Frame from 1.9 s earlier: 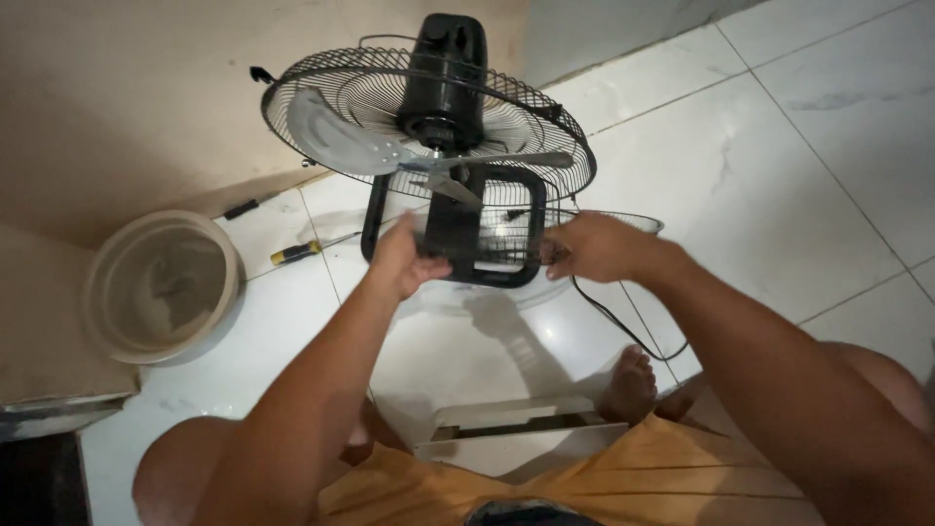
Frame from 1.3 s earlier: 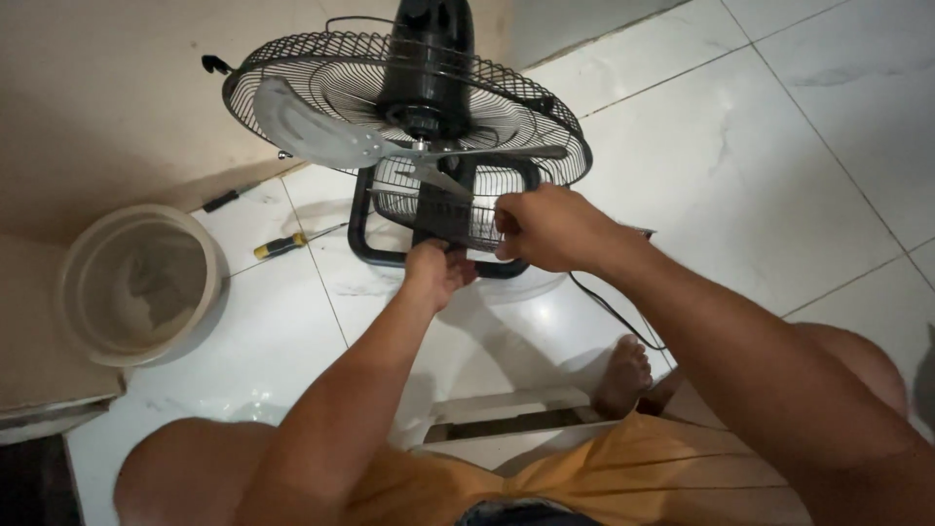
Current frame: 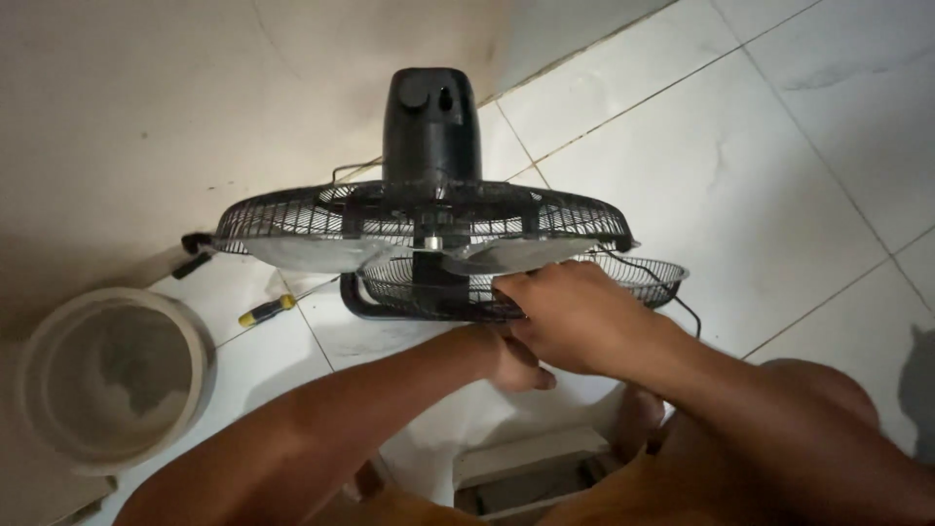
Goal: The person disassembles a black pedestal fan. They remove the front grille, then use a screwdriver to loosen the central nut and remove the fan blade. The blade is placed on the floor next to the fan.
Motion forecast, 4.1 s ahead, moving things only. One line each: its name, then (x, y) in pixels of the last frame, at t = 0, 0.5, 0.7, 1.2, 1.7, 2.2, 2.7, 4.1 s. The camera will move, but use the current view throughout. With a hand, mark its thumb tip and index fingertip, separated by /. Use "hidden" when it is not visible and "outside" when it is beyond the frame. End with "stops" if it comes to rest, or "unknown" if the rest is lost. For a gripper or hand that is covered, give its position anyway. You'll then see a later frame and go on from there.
round wire front grille: (514, 289) (476, 298) (469, 297) (449, 297) (445, 287) (447, 296) (420, 291) (695, 211)
left hand: (554, 383)/(549, 352) (538, 385)/(529, 355) (519, 373)/(515, 345) (517, 360)/(504, 337) (501, 361)/(485, 317) (511, 361)/(495, 326) (491, 346)/(455, 306) (621, 252)/(618, 251)
right hand: (523, 331)/(519, 299) (488, 353)/(491, 320) (462, 357)/(463, 326) (443, 355)/(434, 312) (463, 317)/(431, 266) (464, 330)/(447, 306) (429, 346)/(413, 309) (719, 294)/(715, 281)

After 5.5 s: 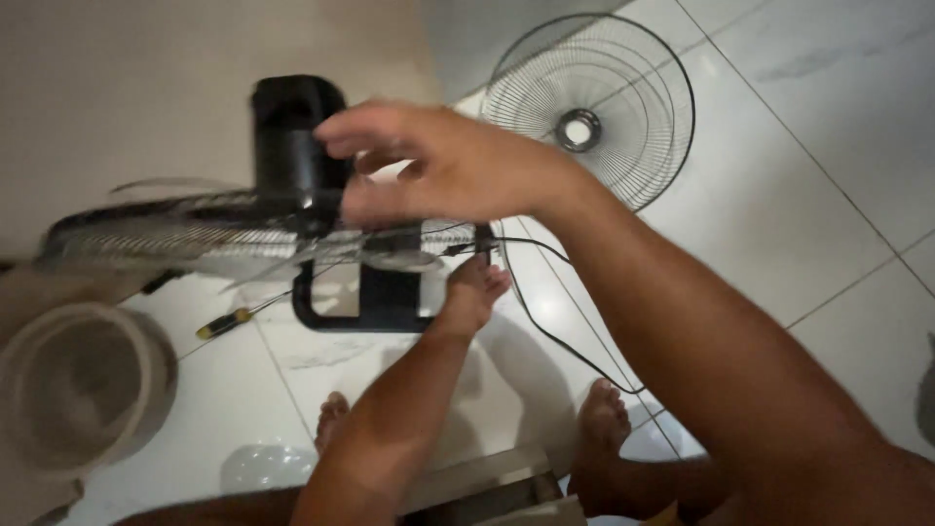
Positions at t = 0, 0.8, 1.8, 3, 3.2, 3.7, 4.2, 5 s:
black pedestal fan: (314, 219) (289, 208) (331, 163) (282, 193) (262, 197) (248, 228) (249, 210) (213, 204)
grey fan blade: (314, 256) (314, 256) (314, 256) (303, 211) (289, 221) stops
left hand: (478, 250)/(487, 257) (329, 268)/(339, 262) (356, 233)/(357, 222) (246, 258)/(248, 235) (207, 256)/(208, 233) (30, 226)/(12, 197) (22, 196)/(37, 189) (179, 366)/(188, 361)
right hand: (359, 164)/(332, 110) (321, 208)/(244, 146) (383, 72)/(427, 89) (277, 199)/(230, 120) (264, 213)/(225, 154) (332, 149)/(329, 116) (295, 199)/(267, 119) (152, 358)/(149, 346)

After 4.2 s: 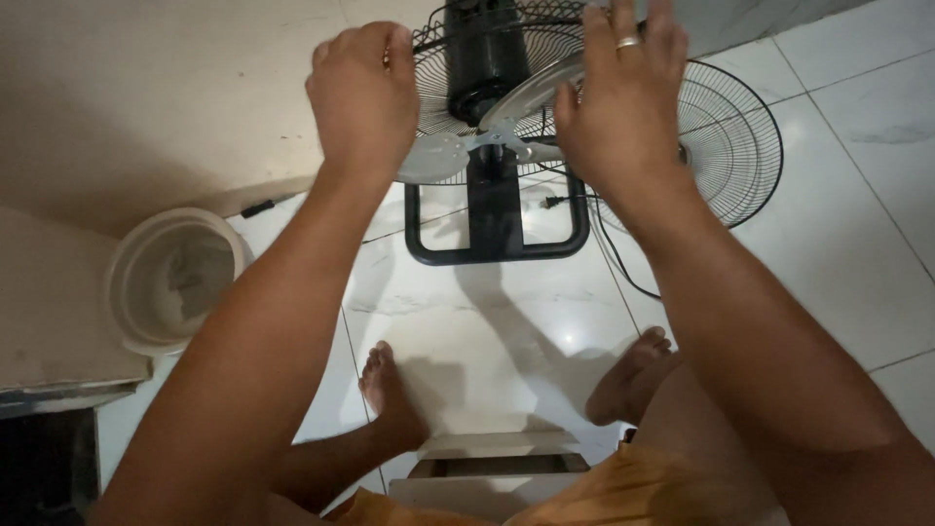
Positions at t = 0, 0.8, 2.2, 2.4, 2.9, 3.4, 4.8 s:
black pedestal fan: (489, 110) (476, 88) stops
grey fan blade: (494, 139) (494, 139) (494, 139) (494, 139) (494, 139) (473, 104) (473, 121)
yellow and black screwdriver: (306, 254) (306, 254) (447, 304) (461, 267) (525, 105) (579, 64) (565, 53)
left hand: (402, 33)/(397, 36) (350, 246)/(354, 246) (398, 255)/(410, 256) (402, 231)/(420, 227) (489, 122)/(505, 137) (477, 118)/(464, 107) (492, 127)/(485, 117)
right hand: (569, 90)/(597, 12) (345, 227)/(341, 218) (367, 273)/(375, 254) (390, 248)/(404, 237) (503, 118)/(527, 77) (565, 51)/(598, 19) (555, 40)/outside

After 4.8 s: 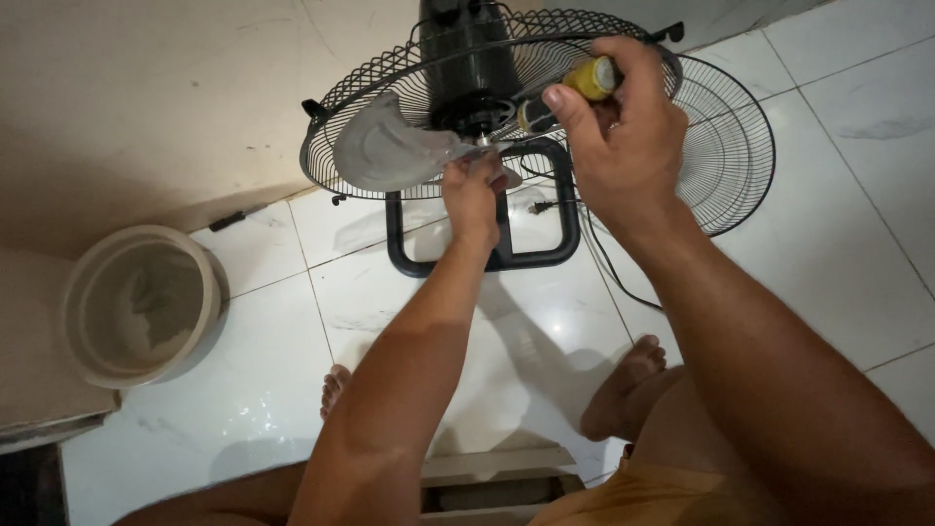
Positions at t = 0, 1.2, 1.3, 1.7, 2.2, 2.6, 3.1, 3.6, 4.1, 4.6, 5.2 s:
yellow and black screwdriver: (562, 96) (609, 71) (624, 79) (566, 94) (550, 93) (541, 95) (538, 98) (537, 97) (544, 99) (544, 102) (543, 116)
left hand: (487, 157)/(479, 147) (490, 159)/(474, 146) (489, 160)/(463, 138) (477, 153)/(481, 153) (479, 149)/(477, 143) (482, 151)/(488, 151) (487, 153)/(488, 151) (481, 135)/(499, 160) (488, 138)/(497, 179) (486, 138)/(496, 176) (492, 144)/(496, 178)
right hand: (555, 92)/(596, 48) (643, 70)/(713, 26) (665, 83)/(727, 24) (571, 83)/(622, 40) (545, 84)/(591, 39) (541, 84)/(585, 36) (528, 87)/(574, 31) (532, 71)/(567, 20) (557, 75)/(579, 27) (568, 76)/(577, 31) (552, 85)/(573, 38)

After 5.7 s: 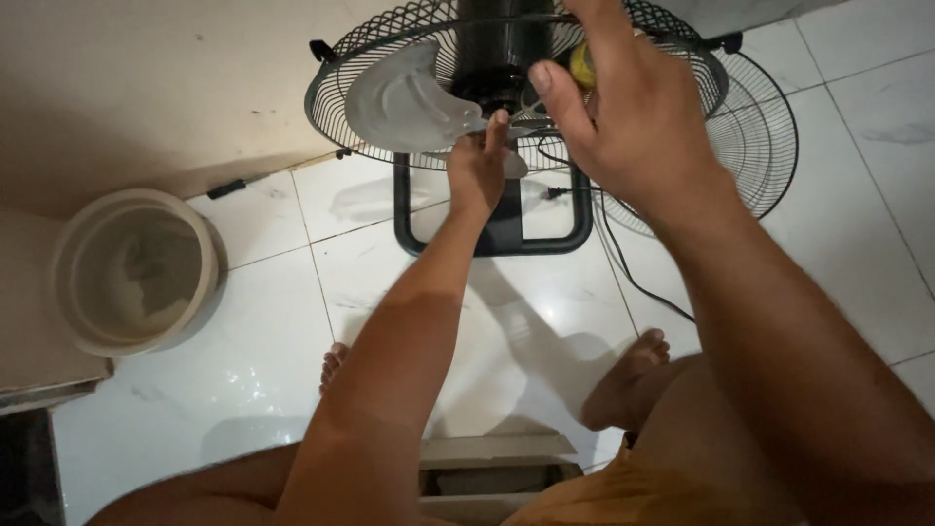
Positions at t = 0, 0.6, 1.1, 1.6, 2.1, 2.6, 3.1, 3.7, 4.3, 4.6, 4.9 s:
yellow and black screwdriver: (558, 85) (545, 76) (549, 72) (549, 74) (536, 79) (548, 83) (541, 66) (525, 63) (507, 89) (512, 78) (537, 105)
left hand: (504, 111)/(504, 145) (499, 111)/(502, 147) (494, 109)/(499, 149) (496, 107)/(507, 143) (489, 113)/(499, 140) (491, 109)/(494, 137) (496, 107)/(506, 144) (489, 112)/(501, 132) (485, 115)/(495, 128) (498, 107)/(502, 120) (501, 107)/(504, 126)
right hand: (541, 78)/outside (543, 78)/(573, 23) (541, 73)/(584, 41) (529, 63)/(562, 32) (522, 68)/(548, 34) (529, 78)/(578, 39) (514, 73)/(558, 23) (490, 76)/(553, 43) (493, 91)/(530, 53) (511, 89)/(508, 27) (525, 96)/(553, 46)

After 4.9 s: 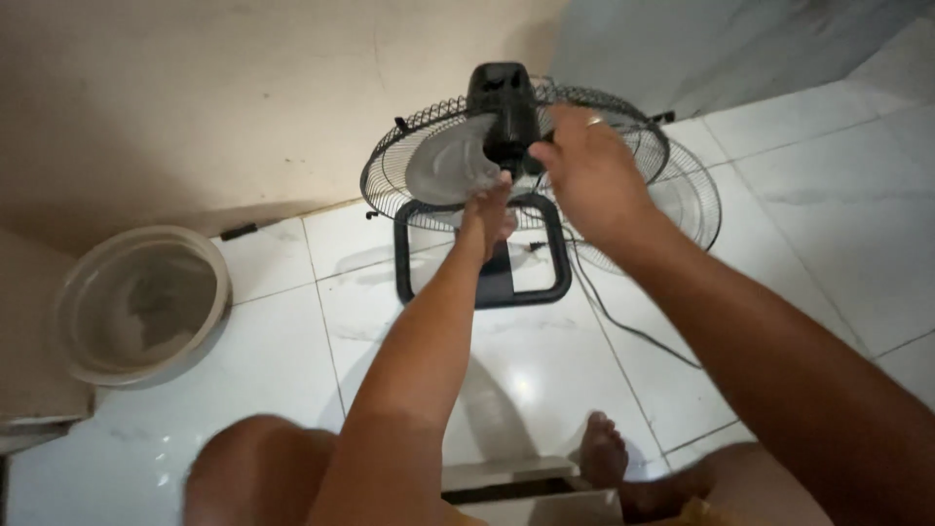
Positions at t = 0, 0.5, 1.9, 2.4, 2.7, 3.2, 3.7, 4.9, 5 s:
grey fan blade: (488, 178) (473, 168) (473, 173) (472, 174) (471, 174) (468, 172) stops
yellow and black screwdriver: (541, 152) (566, 143) (557, 129) (558, 125) (549, 134) (549, 137) (556, 133) stops
right hand: (531, 145)/(553, 110) (558, 145)/(587, 106) (550, 137)/(560, 90) (557, 128)/(571, 93) (546, 136)/(558, 101) (552, 138)/(558, 109) (565, 139)/(566, 99) stops

